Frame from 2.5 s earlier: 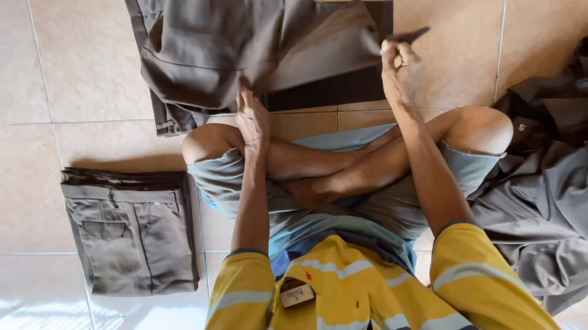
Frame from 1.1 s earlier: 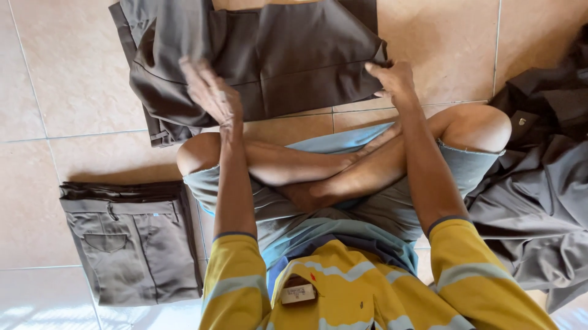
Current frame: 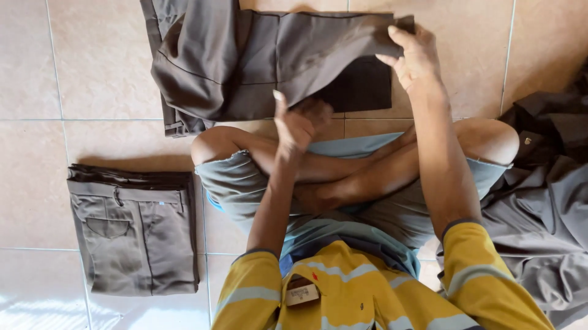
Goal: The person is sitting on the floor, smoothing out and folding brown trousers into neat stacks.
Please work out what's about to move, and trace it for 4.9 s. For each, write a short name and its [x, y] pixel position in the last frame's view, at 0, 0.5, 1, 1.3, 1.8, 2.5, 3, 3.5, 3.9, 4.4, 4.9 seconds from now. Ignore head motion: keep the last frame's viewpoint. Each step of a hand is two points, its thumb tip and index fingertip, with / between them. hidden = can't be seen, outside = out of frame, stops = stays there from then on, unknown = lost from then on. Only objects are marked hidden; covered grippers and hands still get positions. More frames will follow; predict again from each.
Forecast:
brown trousers: [266, 62] [265, 56] [265, 58] [268, 60] [271, 60] [262, 56] [258, 58] [271, 57] [271, 58] [282, 60] [297, 55]
left hand: [277, 93]/[313, 97] [225, 66]/[227, 60] [261, 77]/[276, 93] [270, 99]/[280, 115] [269, 82]/[280, 75] [252, 85]/[252, 83] [261, 102]/[255, 102] [272, 98]/[271, 100] [275, 102]/[274, 105] [297, 112]/[300, 105] [319, 111]/[320, 109]
right hand: [388, 28]/[392, 23] [392, 28]/[399, 22] [403, 52]/[402, 44] [412, 40]/[413, 33] [411, 37]/[411, 22] [375, 73]/[384, 63] [381, 69]/[386, 69] [398, 61]/[401, 68] [396, 59]/[401, 69] [417, 57]/[423, 57] [455, 38]/[464, 37]

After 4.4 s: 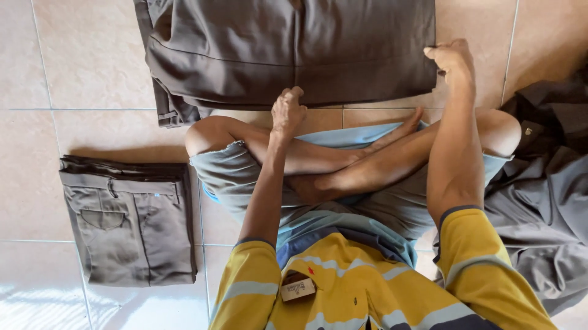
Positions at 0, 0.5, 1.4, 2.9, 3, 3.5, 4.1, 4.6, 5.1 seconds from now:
brown trousers: [285, 53] [301, 48] [257, 52] [306, 45] [298, 46] [297, 41] [289, 36] [289, 39] [296, 37]
left hand: [301, 107]/[303, 100] [322, 106]/[324, 104] [344, 126]/[346, 111] [302, 85]/[272, 63] [295, 84]/[265, 60] [355, 69]/[337, 63] [312, 72]/[304, 71] [316, 73]/[310, 73] [312, 78]/[309, 58]
right hand: [424, 51]/[431, 50] [464, 31]/[474, 31] [349, 63]/[355, 65] [351, 82]/[370, 64] [340, 86]/[361, 65] [375, 60]/[377, 54] [382, 59]/[391, 46] [423, 43]/[443, 34] [434, 27]/[441, 26]

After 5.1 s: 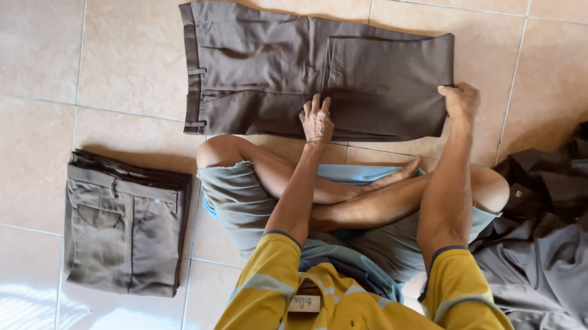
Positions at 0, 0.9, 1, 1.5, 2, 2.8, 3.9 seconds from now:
brown trousers: [317, 78] [299, 83] [302, 84] [330, 82] [329, 82] [326, 88] [320, 70]
left hand: [327, 115]/[327, 97] [328, 123]/[340, 121] [323, 123]/[340, 121] [325, 135]/[328, 137] [278, 94]/[270, 98] [273, 103]/[261, 102] [333, 138]/[331, 120]
right hand: [441, 87]/[447, 87] [321, 76]/[324, 75] [357, 95]/[366, 91] [386, 103]/[396, 106] [388, 107]/[396, 110] [377, 112]/[395, 110] [371, 113]/[361, 121]

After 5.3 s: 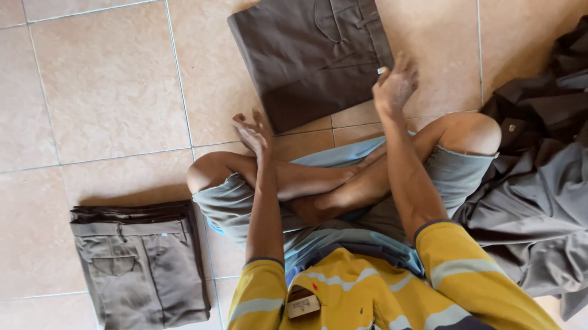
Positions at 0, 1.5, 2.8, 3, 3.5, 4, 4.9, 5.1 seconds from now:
brown trousers: [311, 57] [303, 69] [288, 60] [288, 58] [289, 71] [286, 71] [292, 79] [290, 82]
left hand: [256, 108]/[245, 116] [256, 94]/[249, 100] [285, 110]/[247, 87] [285, 107]/[245, 87] [248, 106]/[228, 104] [269, 100]/[242, 86] [253, 96]/[219, 96] [254, 98]/[227, 104]
right hand: [384, 71]/[398, 53] [299, 152]/[298, 139] [287, 105]/[291, 76] [316, 86]/[324, 58] [348, 77]/[365, 61] [328, 88]/[343, 66] [341, 77]/[367, 74] [338, 81]/[360, 77]

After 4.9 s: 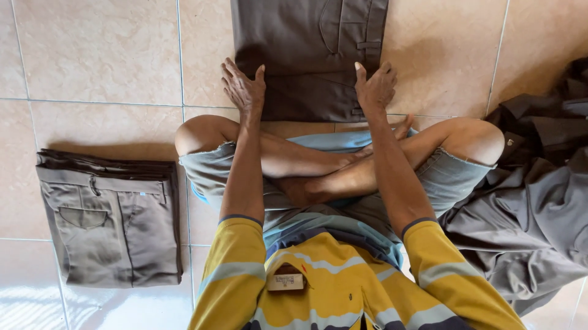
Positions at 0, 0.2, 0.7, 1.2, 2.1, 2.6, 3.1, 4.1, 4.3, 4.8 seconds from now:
brown trousers: [311, 55] [307, 57] [307, 55] [244, 56] outside [77, 264] [82, 257] [117, 246] stops
left hand: [262, 65]/[226, 59] [263, 68]/[233, 69] [260, 65]/[248, 59] [200, 58]/[191, 59] outside [124, 279]/[130, 280] [135, 269]/[135, 287] [203, 61]/[138, 46] [333, 25]/outside outside
right hand: [359, 62]/[385, 64] [355, 66]/[378, 66] [356, 57]/[369, 52] [316, 15]/outside outside [123, 183]/[110, 168] [122, 176]/[109, 164] [320, 23]/outside [452, 39]/[511, 6] outside

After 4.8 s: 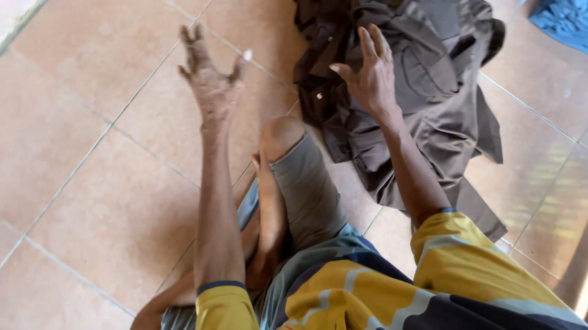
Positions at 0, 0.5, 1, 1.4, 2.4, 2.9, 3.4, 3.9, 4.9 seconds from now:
brown trousers: [427, 87] [427, 87] [410, 81] [403, 86] [160, 133] [153, 167] [110, 165] [161, 164] [144, 217]
left hand: [248, 52]/[195, 26] [374, 80]/[357, 46] [368, 94]/[340, 62] [331, 96]/[331, 73] [88, 185]/[85, 196] [172, 203]/[155, 222] [110, 208]/[114, 220] [189, 201]/[186, 204] [181, 218]/[153, 208]
right hand: [333, 66]/[364, 28] [366, 104]/[414, 75] [338, 120]/[347, 120] [327, 115]/[368, 84] [144, 146]/[128, 121] [222, 142]/[211, 119] [156, 135]/[158, 122] [188, 211]/[190, 211] [183, 239]/[196, 233]

